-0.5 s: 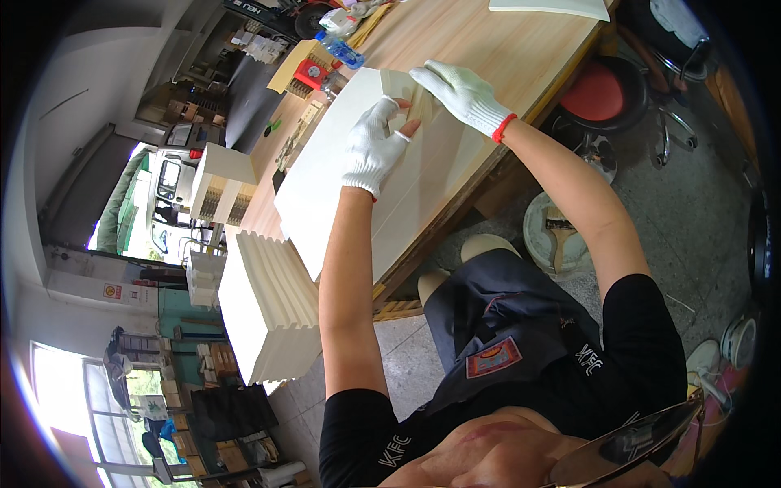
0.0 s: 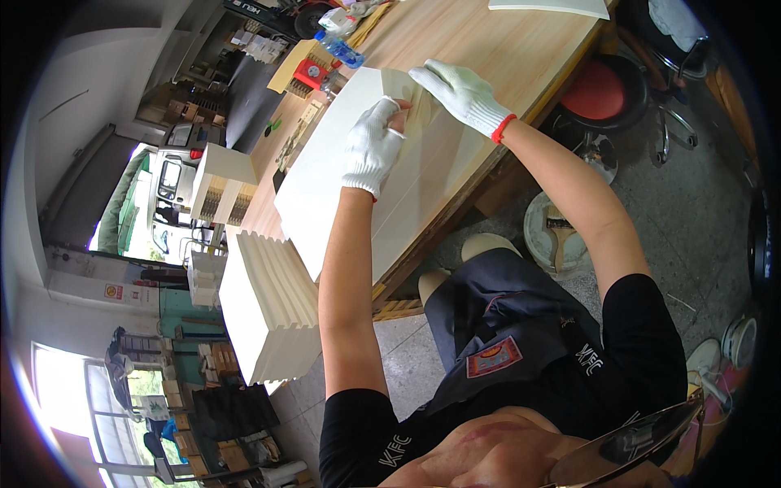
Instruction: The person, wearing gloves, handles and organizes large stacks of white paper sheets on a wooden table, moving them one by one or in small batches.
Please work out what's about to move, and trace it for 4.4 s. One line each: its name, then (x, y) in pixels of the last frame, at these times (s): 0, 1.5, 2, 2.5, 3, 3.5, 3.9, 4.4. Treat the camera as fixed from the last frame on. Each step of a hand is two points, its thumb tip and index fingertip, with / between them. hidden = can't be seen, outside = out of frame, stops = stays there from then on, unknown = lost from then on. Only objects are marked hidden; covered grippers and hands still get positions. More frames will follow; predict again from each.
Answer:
right hand: (418, 74)/(423, 74) (418, 74)/(431, 79) (417, 74)/(431, 81) (414, 78)/(432, 83) (417, 76)/(428, 83) (416, 77)/(430, 84) (417, 76)/(431, 85) (425, 94)/(440, 81)

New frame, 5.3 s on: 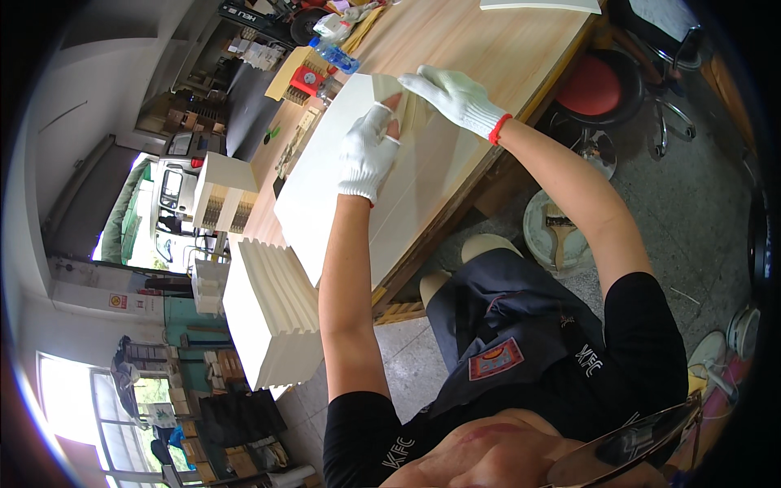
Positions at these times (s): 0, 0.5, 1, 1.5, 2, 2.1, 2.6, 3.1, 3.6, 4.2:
batch of white paper sheets: (328, 177) (328, 177) (328, 177) (328, 177) (330, 174) (328, 177) (331, 180) (220, 231) (222, 255) (198, 262)
left hand: (404, 127)/(396, 107) (409, 130)/(401, 113) (405, 128)/(401, 111) (404, 127)/(400, 111) (405, 133)/(403, 110) (400, 136)/(399, 107) (385, 158)/(370, 128) (185, 247)/(179, 238) (193, 288)/(186, 278) (136, 290)/(132, 275)
right hand: (407, 84)/(415, 84) (412, 83)/(413, 81) (412, 81)/(415, 83) (409, 81)/(423, 88) (411, 84)/(424, 84) (407, 97)/(422, 82) (421, 171)/(403, 130) (381, 210)/(361, 155) (342, 288)/(315, 243) (222, 258)/(185, 259)

